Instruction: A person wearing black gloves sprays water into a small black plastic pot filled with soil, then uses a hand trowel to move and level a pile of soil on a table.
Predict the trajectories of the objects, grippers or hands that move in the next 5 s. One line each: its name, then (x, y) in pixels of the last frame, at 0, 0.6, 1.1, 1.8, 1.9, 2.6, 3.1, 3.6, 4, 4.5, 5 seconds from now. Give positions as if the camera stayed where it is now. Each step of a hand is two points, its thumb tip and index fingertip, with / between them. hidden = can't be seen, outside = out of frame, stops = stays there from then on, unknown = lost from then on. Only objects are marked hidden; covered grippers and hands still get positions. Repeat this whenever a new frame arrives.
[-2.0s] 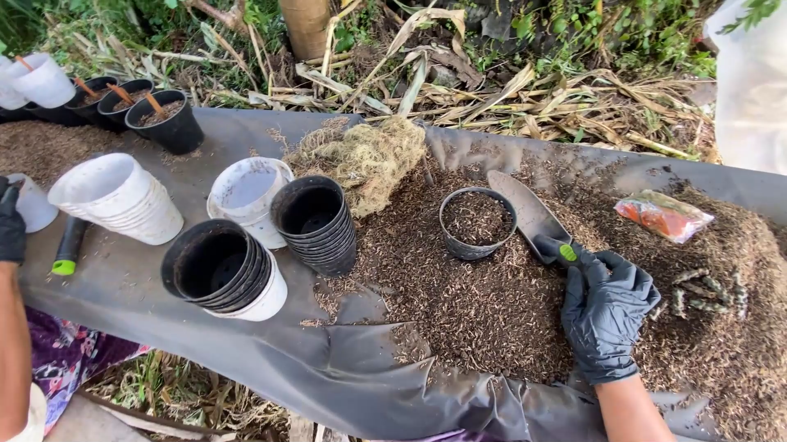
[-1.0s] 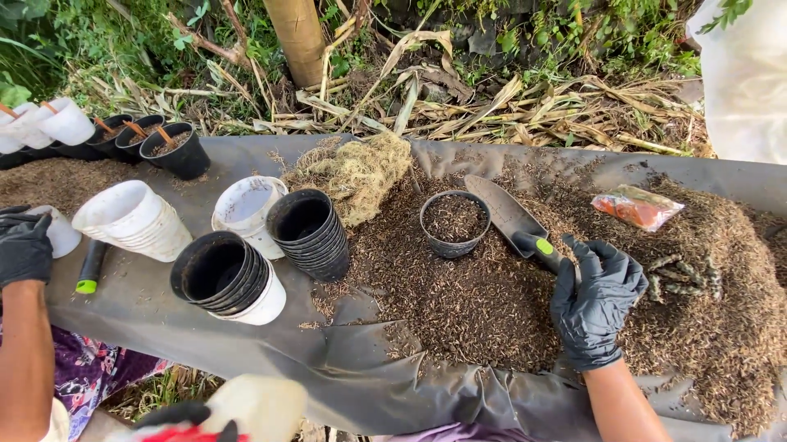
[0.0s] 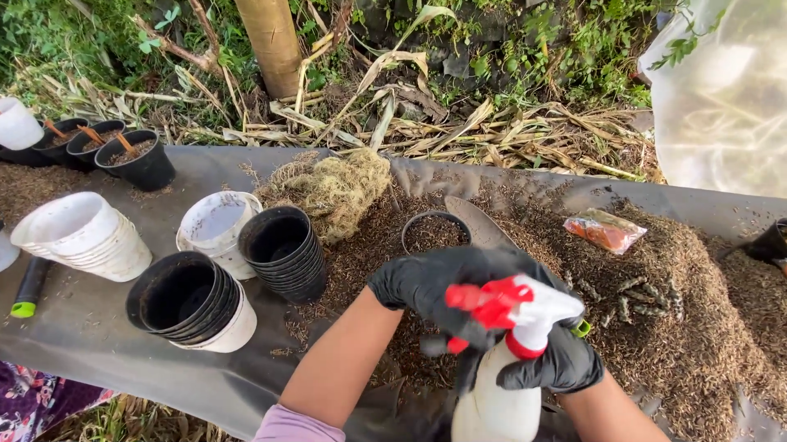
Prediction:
small black pot filled with soil: (435, 236) (435, 236) (435, 249) (435, 251) (433, 250) (433, 250) (432, 249) (438, 251) (441, 251) (441, 252) (426, 244)
white spray bottle with red trigger: (504, 381) (569, 320) (577, 335) (578, 342) (584, 337) (578, 323) (567, 334) (563, 347) (576, 362) (595, 366) (586, 365)
left hand: (481, 306)/(515, 258) (439, 280)/(402, 196) (440, 282)/(405, 216) (447, 281)/(423, 221) (437, 277)/(425, 221) (443, 283)/(423, 223) (442, 281)/(422, 223) (448, 289)/(427, 236) (449, 287)/(424, 233) (451, 288)/(424, 233) (438, 274)/(411, 218)
right hand: (575, 279)/(545, 237) (552, 268)/(528, 238) (554, 294)/(541, 263) (554, 255)/(522, 240) (579, 246)/(583, 246) (533, 257)/(525, 263) (519, 260)/(491, 240) (509, 275)/(484, 257) (524, 267)/(504, 268) (583, 261)/(557, 254) (531, 303)/(515, 266)

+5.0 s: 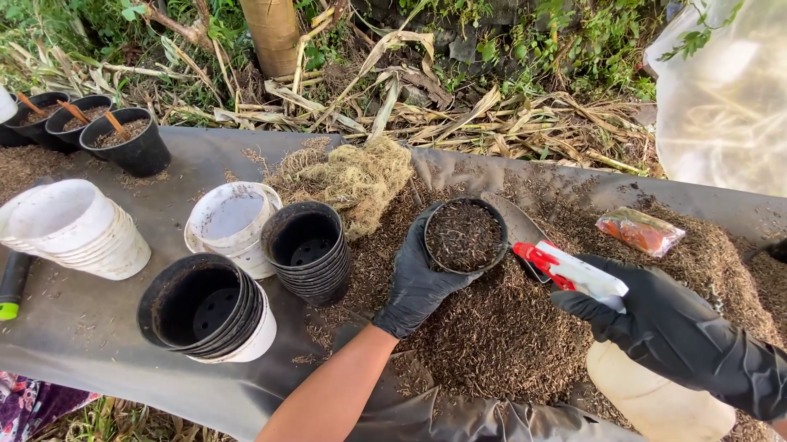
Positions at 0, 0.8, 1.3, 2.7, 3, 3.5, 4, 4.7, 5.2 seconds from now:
small black pot filled with soil: (465, 237) (470, 239) (471, 239) (495, 260) (495, 262) stops
white spray bottle with red trigger: (642, 368) (609, 362) (612, 367) (623, 413) (608, 410) (595, 393) (601, 386) (604, 376) (618, 397)
left hand: (480, 269)/(447, 209) (484, 273)/(454, 210) (485, 272)/(452, 208) (508, 296)/(479, 225) stops
right hand: (580, 302)/(558, 261) (557, 273)/(530, 252) (567, 270)/(534, 257) (601, 328)/(572, 300) (580, 322)/(568, 284) (554, 326)/(542, 284) (573, 294)/(546, 269) (601, 300)/(569, 279) (617, 324)/(590, 298)

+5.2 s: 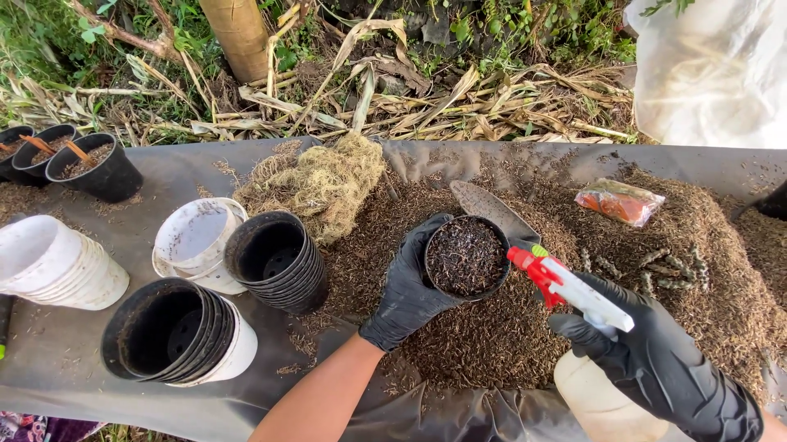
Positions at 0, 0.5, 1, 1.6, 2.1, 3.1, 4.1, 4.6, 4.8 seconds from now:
white spray bottle with red trigger: (603, 374) (616, 375) (587, 402) (586, 360) (612, 372) (595, 381) (604, 392) (603, 363) (593, 355)
right hand: (597, 301)/(570, 276) (606, 310)/(584, 279) (581, 338)/(555, 317) (580, 286)/(550, 263) (599, 317)/(585, 275) (585, 310)/(548, 273) (596, 325)/(545, 279) (590, 292)/(570, 273) (568, 295)/(552, 262)

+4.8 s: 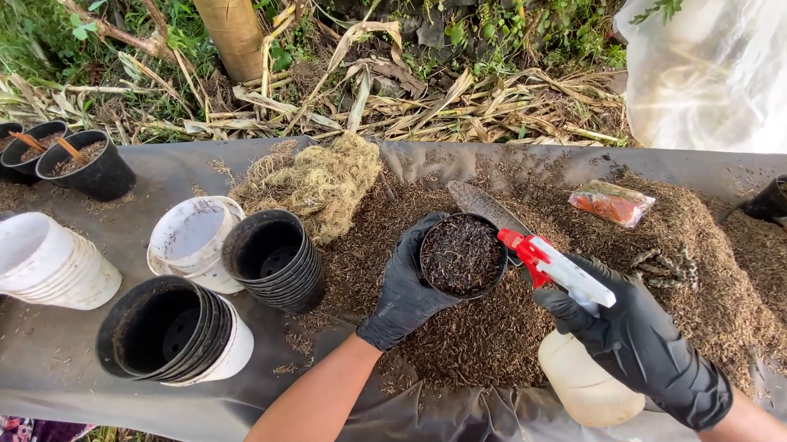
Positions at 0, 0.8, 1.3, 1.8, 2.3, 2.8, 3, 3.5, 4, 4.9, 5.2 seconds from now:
small black pot filled with soil: (462, 255) (456, 253) (456, 250) (459, 251) (457, 251) (444, 244) (429, 235) (426, 234) (429, 233) (424, 236) (433, 237)
white spray bottle with red trigger: (585, 351) (609, 376) (595, 387) (557, 362) (590, 374) (600, 367) (682, 349) (674, 230) (608, 139) (601, 145) (601, 145)
left hand: (476, 290)/(442, 219) (470, 287)/(440, 218) (471, 287)/(440, 217) (470, 289)/(436, 218) (472, 286)/(440, 217) (464, 276)/(428, 214) (453, 267)/(407, 213) (451, 268)/(405, 212) (410, 238)/(407, 207) (456, 263)/(409, 211) (458, 267)/(412, 211)
right hand: (561, 292)/(545, 260) (591, 307)/(572, 281) (564, 306)/(540, 265) (539, 278)/(516, 258) (589, 291)/(557, 282) (619, 299)/(589, 301) (740, 295)/(684, 342) (752, 150)/(728, 139) (639, 73)/(656, 79) (600, 179)/(615, 151) (592, 216)/(622, 192)

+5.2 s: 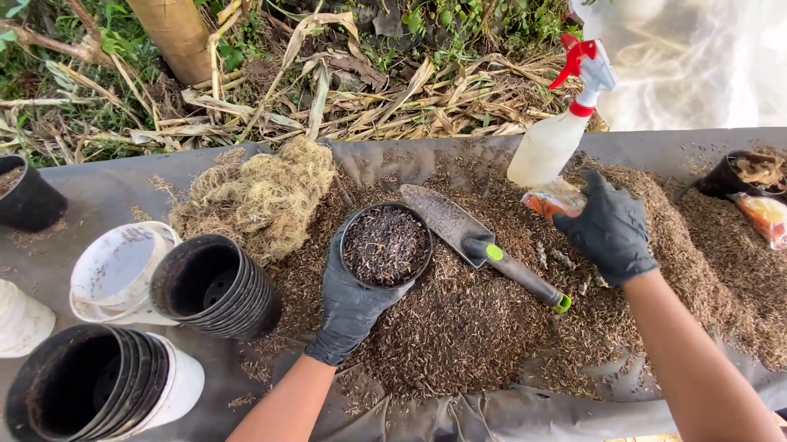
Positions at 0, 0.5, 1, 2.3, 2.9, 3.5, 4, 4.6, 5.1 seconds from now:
small black pot filled with soil: (385, 247) (394, 246) (363, 230) (344, 143) (352, 143) stops
hand trowel with green-accented handle: (477, 243) (477, 243) (477, 243) (477, 243) (477, 243) (476, 245) (476, 193) (489, 201) (499, 193)
clear plastic packet with orange contents: (553, 201) (554, 220) stops
left hand: (413, 277)/(361, 221) (413, 281)/(370, 221) (383, 263)/(351, 214) (355, 248)/(339, 219) (358, 248)/(340, 218) (354, 245)/(357, 224) (362, 204)/(359, 194) (383, 195)/(375, 201) (368, 175)/(361, 181)
right hand: (548, 209)/(576, 183) (448, 298)/(450, 203) (346, 235)/(342, 185) (339, 160)/(346, 128) (326, 152)/(343, 83) (495, 264)/(498, 251) (497, 227)/(508, 208) (497, 235)/(496, 224) (515, 214)/(523, 206)

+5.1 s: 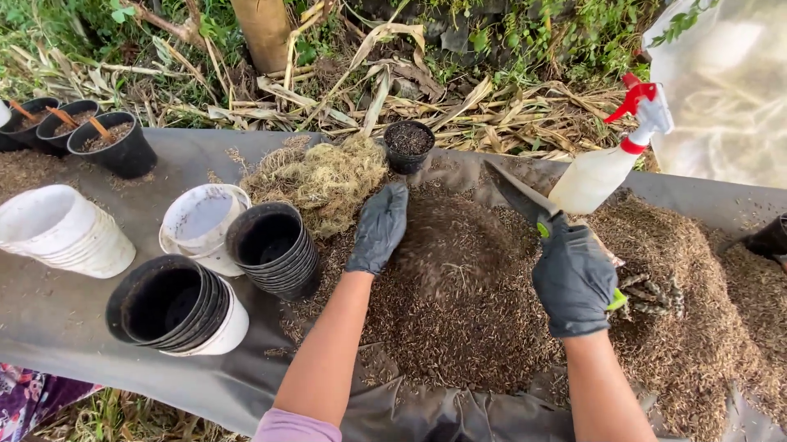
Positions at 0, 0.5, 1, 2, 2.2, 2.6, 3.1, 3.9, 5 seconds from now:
hand trowel with green-accented handle: (539, 212) (515, 225) (504, 227) (511, 257) (498, 230) (509, 234) (557, 296) (516, 391) (428, 365)
left hand: (421, 176)/(412, 180) (438, 199)/(432, 197) (440, 210)/(443, 197) (438, 207)/(440, 200) (432, 209)/(444, 199) (400, 194)/(419, 191) (405, 203)/(426, 201) (405, 199)/(430, 202) (382, 192)/(399, 183)
right hand: (551, 234)/(559, 228) (514, 256)/(525, 242) (516, 245)/(520, 226) (396, 190)/(395, 175) (495, 233)/(513, 243) (526, 255)/(533, 261) (563, 322)/(583, 266) (533, 385)/(514, 357) (459, 367)/(449, 337)

